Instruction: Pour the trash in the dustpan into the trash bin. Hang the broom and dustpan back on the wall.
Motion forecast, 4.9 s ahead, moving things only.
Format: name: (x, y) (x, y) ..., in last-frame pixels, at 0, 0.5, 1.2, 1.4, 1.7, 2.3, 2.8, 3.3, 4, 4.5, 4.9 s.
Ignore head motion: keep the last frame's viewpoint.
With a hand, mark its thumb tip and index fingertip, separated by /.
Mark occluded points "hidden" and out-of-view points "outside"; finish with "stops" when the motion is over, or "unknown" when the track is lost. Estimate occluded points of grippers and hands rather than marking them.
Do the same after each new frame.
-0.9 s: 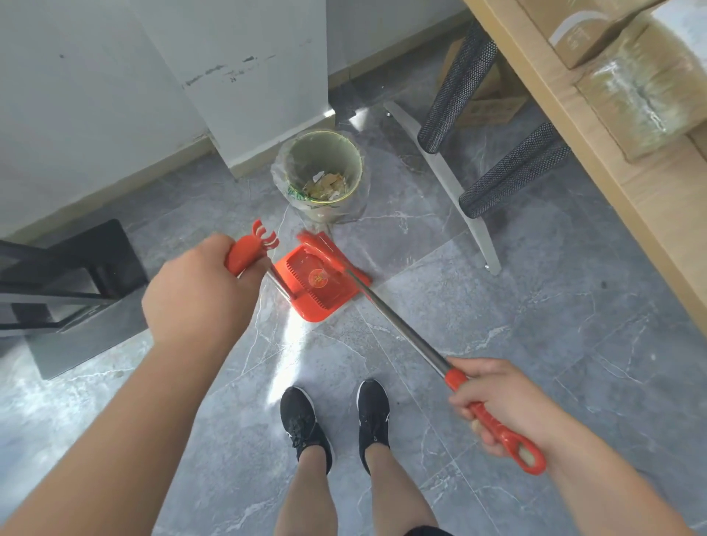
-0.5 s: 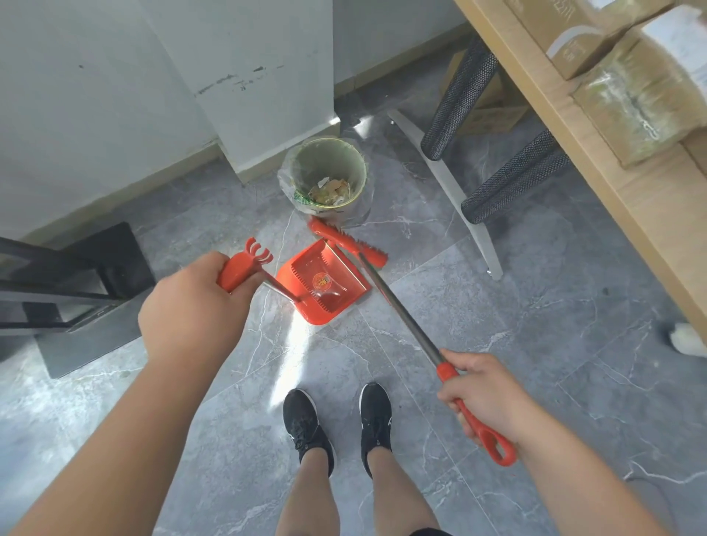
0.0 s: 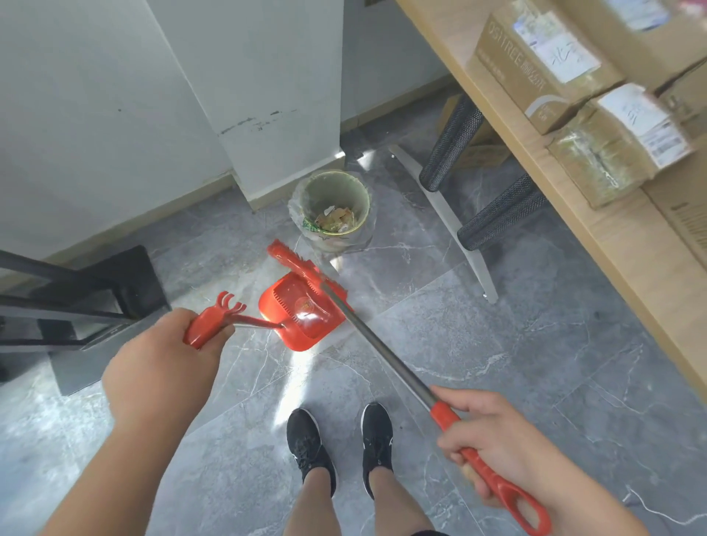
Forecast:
red long-handled dustpan: (299, 313) (205, 236) (290, 96) (309, 116) (343, 130) (395, 92) (435, 86) (272, 130) hidden hidden hidden
red broom with metal shaft: (381, 348) (415, 250) (439, 163) (450, 196) (451, 244) (493, 232) (529, 219) hidden hidden hidden hidden
left hand: (231, 317)/(205, 343) outside (242, 122)/(141, 111) (248, 191)/(234, 167) (277, 212)/(285, 217) (290, 141)/(287, 139) (333, 78)/(319, 96) unknown
right hand: (440, 444)/(413, 391) (505, 361)/(466, 293) (466, 267)/(491, 247) (467, 296)/(490, 283) (454, 351)/(468, 335) (483, 360)/(504, 340) (499, 337)/(522, 317) unknown

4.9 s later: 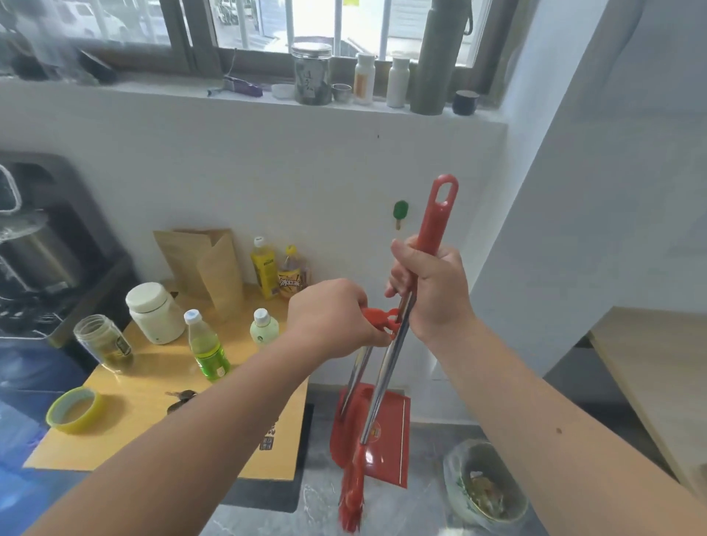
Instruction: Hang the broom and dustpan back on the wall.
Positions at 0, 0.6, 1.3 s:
red long-handled dustpan: (356, 424) (390, 338) (387, 333)
red broom with metal shaft: (391, 356) (407, 291) (395, 296)
left hand: (394, 333)/(356, 327) (409, 292)/(381, 289) (399, 292)/(378, 291)
right hand: (390, 245)/(407, 261) (395, 242)/(409, 248) (383, 255)/(393, 259)

